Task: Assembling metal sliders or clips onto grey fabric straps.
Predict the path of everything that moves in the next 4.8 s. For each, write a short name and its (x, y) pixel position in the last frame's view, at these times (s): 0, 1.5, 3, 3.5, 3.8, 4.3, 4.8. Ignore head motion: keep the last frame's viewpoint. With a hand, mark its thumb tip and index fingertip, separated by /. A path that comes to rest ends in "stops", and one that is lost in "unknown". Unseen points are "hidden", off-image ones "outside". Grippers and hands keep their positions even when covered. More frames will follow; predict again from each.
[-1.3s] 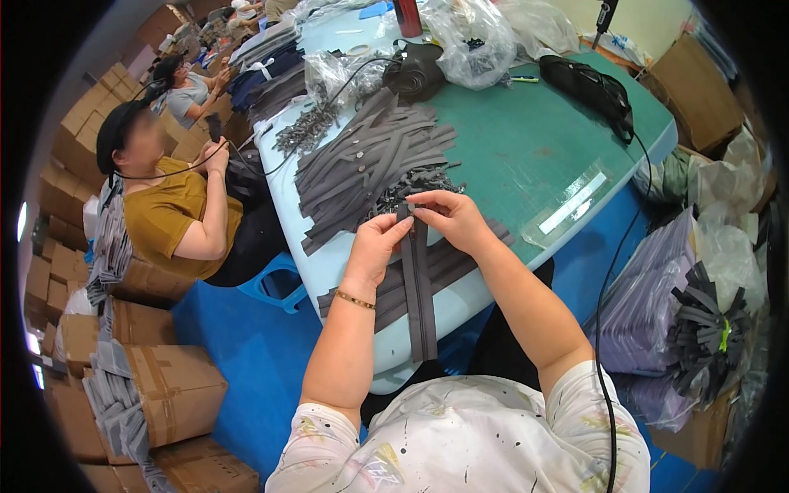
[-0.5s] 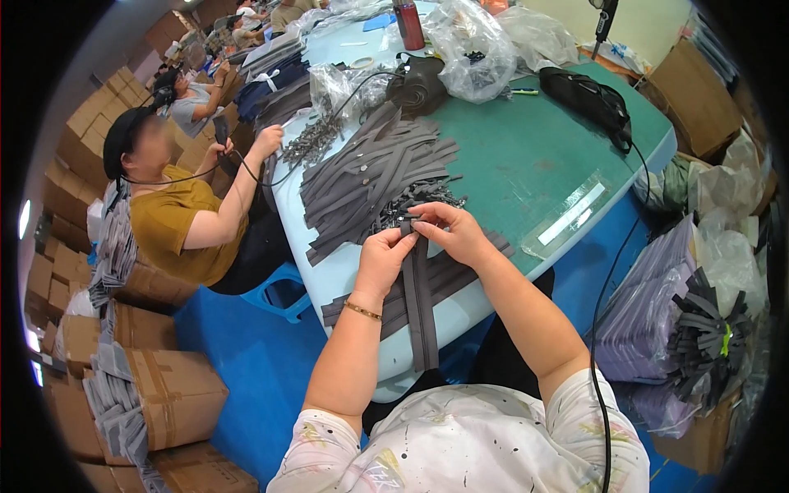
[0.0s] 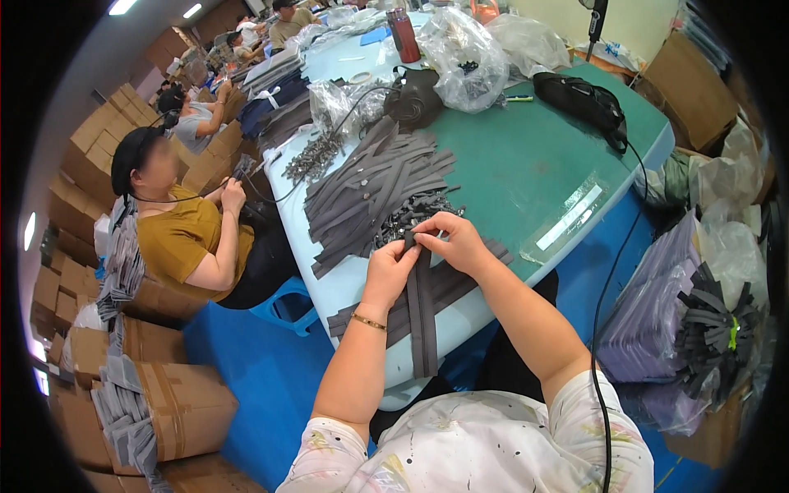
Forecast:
grey fabric zipper strap: (420, 304) (410, 286) hidden hidden hidden hidden hidden
grey fabric zipper strap: hidden hidden hidden (413, 293) (418, 276) (450, 288) (432, 323)
left hand: (418, 246)/(420, 251) (420, 247)/(422, 250) (379, 324)/(365, 304) (433, 363)/(427, 348) (391, 315)/(384, 295) (411, 300)/(411, 300) (409, 289)/(411, 277)
right hand: (419, 239)/(417, 231) (434, 201)/(430, 204) unknown

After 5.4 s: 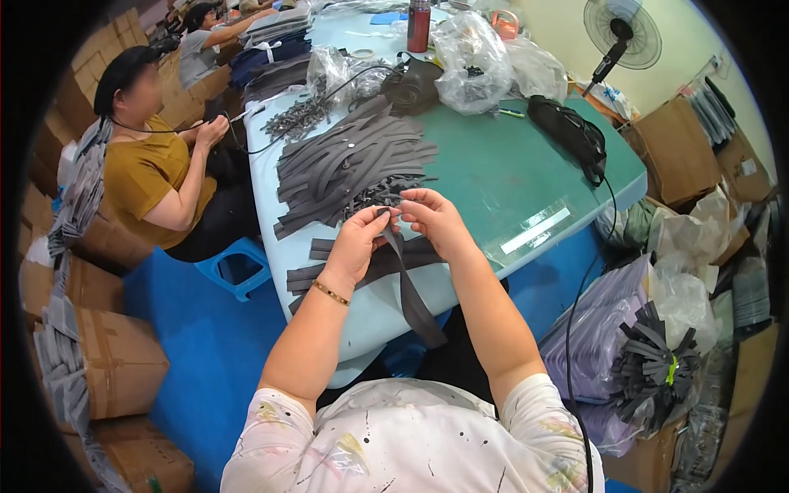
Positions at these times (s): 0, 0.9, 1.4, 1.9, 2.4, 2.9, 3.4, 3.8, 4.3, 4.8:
grey fabric zipper strap: (408, 286) (386, 292) (371, 289) (376, 280) (370, 289) (375, 287) (377, 284) stops
small metal slider: (397, 205) (398, 209) (399, 218) (387, 203) (379, 204) (364, 198) (371, 202) (376, 213) (381, 209) (383, 214)
left hand: (385, 213)/(395, 213) (389, 219)/(390, 217) (393, 223)/(394, 221) (378, 212)/(376, 195) (373, 211)/(375, 190) (359, 204)/(363, 187) (361, 206)/(369, 191) (369, 214)/(379, 203) (371, 215)/(375, 209) (376, 218)/(378, 215)
right hand: (408, 201)/(404, 197) (407, 207)/(397, 203) (407, 208)/(396, 214) (409, 206)/(403, 196) (384, 218)/(382, 212) (395, 223)/(399, 217) (380, 208)/(382, 211) (381, 218)/(384, 220) (388, 214)/(390, 205) (388, 220)/(382, 206)

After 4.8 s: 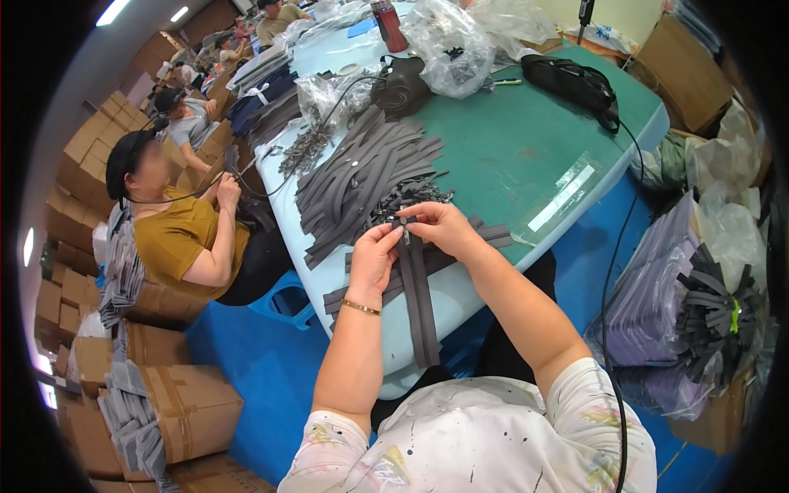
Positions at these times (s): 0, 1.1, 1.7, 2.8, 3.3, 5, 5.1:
left hand: (397, 228)/(398, 224) (408, 232)/(412, 234) (402, 225)/(403, 218) (408, 231)/(417, 231) (411, 234)/(418, 234) (406, 225)/(412, 224) (406, 225)/(412, 223)
right hand: (408, 227)/(399, 215) (410, 227)/(402, 215) (412, 231)/(416, 219) (414, 225)/(404, 213) (415, 228)/(406, 218) (412, 219)/(412, 218) (412, 220)/(413, 219)

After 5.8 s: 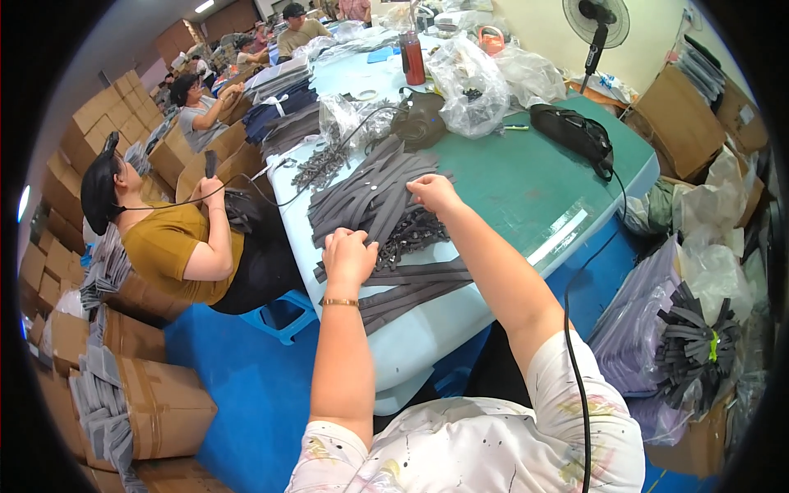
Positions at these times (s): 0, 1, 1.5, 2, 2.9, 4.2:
grey fabric zipper strap: (385, 222) (388, 220) (388, 220) (388, 220) (388, 220) (392, 154)
grey fabric zipper strap: hidden (436, 274) (420, 290) (468, 299) (417, 331) (414, 333)
left hand: (372, 246)/(362, 240) (414, 326)/(419, 318) (366, 287)/(373, 289) (404, 313)/(404, 308) (363, 277)/(369, 274) (375, 168)/(371, 152)
right hand: (405, 182)/(407, 188) (416, 278)/(424, 267) (422, 294)/(426, 286) (413, 310)/(409, 302) (400, 279)/(398, 275) (401, 287)/(400, 281)

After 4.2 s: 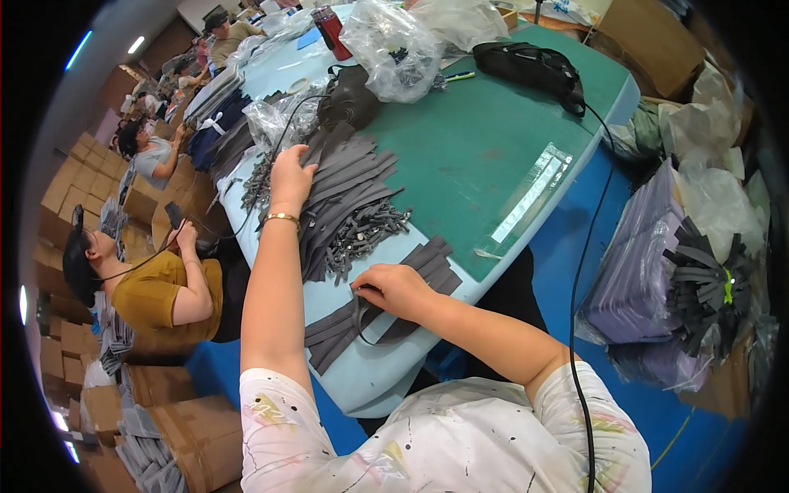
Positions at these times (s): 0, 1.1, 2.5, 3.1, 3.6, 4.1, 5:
grey fabric zipper strap: (386, 336) (378, 316) (378, 325) (377, 327) stops
small metal slider: hidden (404, 209) (362, 242) (363, 246) stops
left hand: (312, 166)/(304, 150) (358, 253)/(354, 249) (359, 262)/(360, 251) (363, 263)/(363, 252) (363, 265)/(366, 254) stops
right hand: (362, 292)/(360, 285) (406, 218)/(408, 205) (369, 245)/(358, 237) (371, 247)/(362, 241) stops

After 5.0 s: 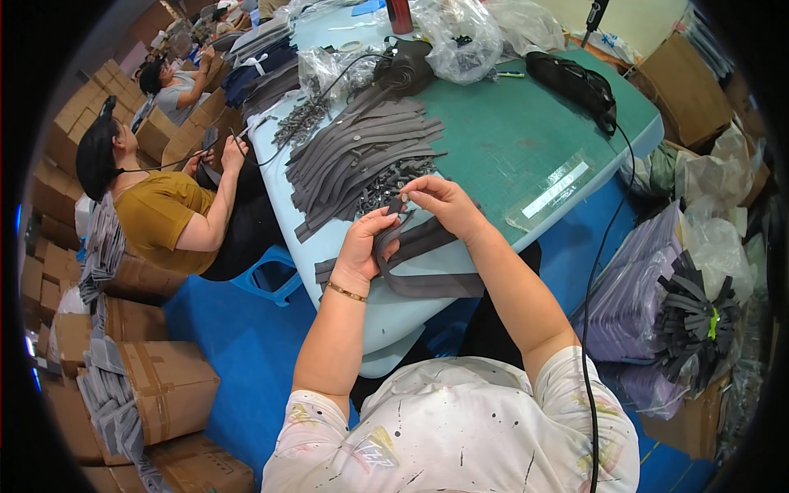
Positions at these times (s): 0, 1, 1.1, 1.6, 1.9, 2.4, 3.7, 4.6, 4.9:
grey fabric zipper strap: (397, 282) (397, 285) (397, 285) (395, 283) (399, 283) (401, 288) (403, 274) (409, 267) (407, 269)
small metal slider: (403, 197) (401, 205) (399, 205) (395, 198) (380, 195) (390, 202) (396, 206) stops
left hand: (391, 215)/(399, 209) (392, 211)/(395, 214) (393, 211)/(394, 214) (387, 205)/(385, 200) (377, 202)/(376, 191) (387, 208)/(390, 195) (391, 213)/(392, 208) (402, 217)/(406, 223) (400, 215)/(409, 219)
right hand: (412, 195)/(403, 192) (408, 206)/(400, 198) (407, 206)/(401, 198) (402, 211)/(403, 200) (402, 199)/(404, 195) (395, 208)/(401, 208) (402, 214)/(395, 200) stops

